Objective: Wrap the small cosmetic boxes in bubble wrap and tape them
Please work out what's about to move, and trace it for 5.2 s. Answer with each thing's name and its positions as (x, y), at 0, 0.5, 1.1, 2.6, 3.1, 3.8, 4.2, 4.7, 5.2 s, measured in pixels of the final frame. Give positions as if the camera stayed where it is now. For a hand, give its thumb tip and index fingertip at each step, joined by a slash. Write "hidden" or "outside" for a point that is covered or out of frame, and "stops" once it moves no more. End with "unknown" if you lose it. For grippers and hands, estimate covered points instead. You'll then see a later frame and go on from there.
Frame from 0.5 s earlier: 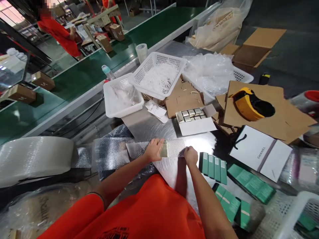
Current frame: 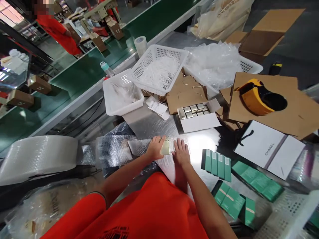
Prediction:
small gold cosmetic box: hidden (158, 146) (160, 146) (159, 147) (159, 148) (159, 142) (160, 145) (160, 146) (187, 146)
bubble wrap strip: (135, 149) (132, 149) (133, 149) (132, 149) (134, 149) (115, 148) (114, 149) (114, 150) (130, 147)

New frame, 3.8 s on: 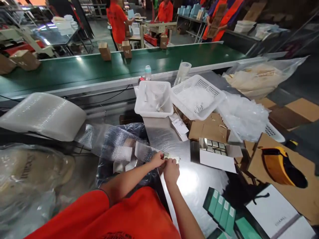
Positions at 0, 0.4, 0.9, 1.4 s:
small gold cosmetic box: (171, 160) (171, 164) (170, 164) (197, 178)
bubble wrap strip: (127, 145) (124, 145) (125, 146) (140, 151)
left hand: (169, 160)/(164, 159) (171, 164)/(165, 157) (169, 162)/(164, 163) (197, 176)/(192, 176)
right hand: (168, 162)/(167, 163) (160, 171)/(162, 166) (176, 163)/(177, 162) (196, 176)/(207, 179)

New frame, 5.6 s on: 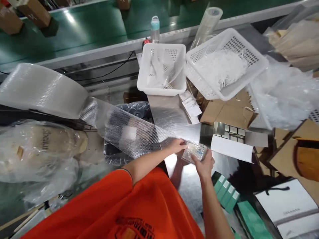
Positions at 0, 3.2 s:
small gold cosmetic box: (194, 153) (187, 151)
bubble wrap strip: (132, 133) (125, 128)
left hand: (185, 146)/(187, 146) (163, 137)/(168, 131)
right hand: (191, 153)/(205, 148) (180, 211)/(184, 210)

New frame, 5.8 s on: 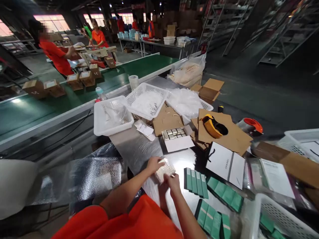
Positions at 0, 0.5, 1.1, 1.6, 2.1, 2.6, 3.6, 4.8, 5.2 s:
small gold cosmetic box: (164, 171) (165, 176) (165, 175) (165, 180) (166, 176) (158, 176) (165, 177) (155, 166) (160, 168)
yellow tape dispenser: (214, 126) (214, 126) (214, 126) (215, 128) (206, 162) (167, 181) (160, 212) (161, 174) (160, 200)
left hand: (164, 164)/(160, 163) (167, 185)/(168, 178) (163, 186)/(167, 176) (165, 188)/(168, 178) (161, 187)/(166, 176) (158, 181)/(161, 182) (157, 188)/(167, 166) (154, 174)/(158, 158) (153, 180)/(162, 157)

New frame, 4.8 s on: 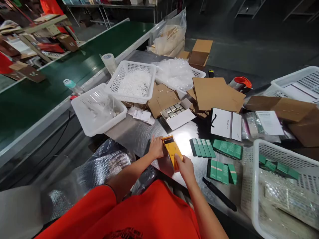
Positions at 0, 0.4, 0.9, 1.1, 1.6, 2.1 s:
small gold cosmetic box: (164, 146) (170, 146) (163, 133) (164, 131) (164, 142) (166, 143)
yellow tape dispenser: (173, 152) (178, 172) (170, 144) (169, 139) (174, 158) (178, 173)
left hand: (165, 154)/(165, 138) (166, 159)/(168, 137) (160, 143)/(162, 125) (162, 141)/(163, 125) (162, 154)/(160, 135) (163, 155)/(161, 135)
right hand: (176, 154)/(177, 162) (182, 179)/(182, 187) (173, 146)/(172, 153) (172, 142)/(172, 150) (177, 161)/(177, 170) (183, 178)/(183, 187)

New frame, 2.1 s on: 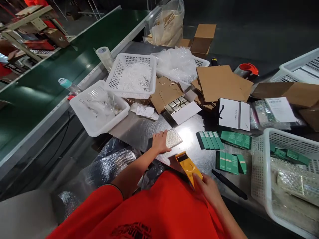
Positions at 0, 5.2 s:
yellow tape dispenser: (189, 169) (193, 130)
left hand: (170, 151)/(166, 131) (181, 179)/(174, 165)
right hand: (194, 173)/(194, 182) (239, 122)/(237, 126)

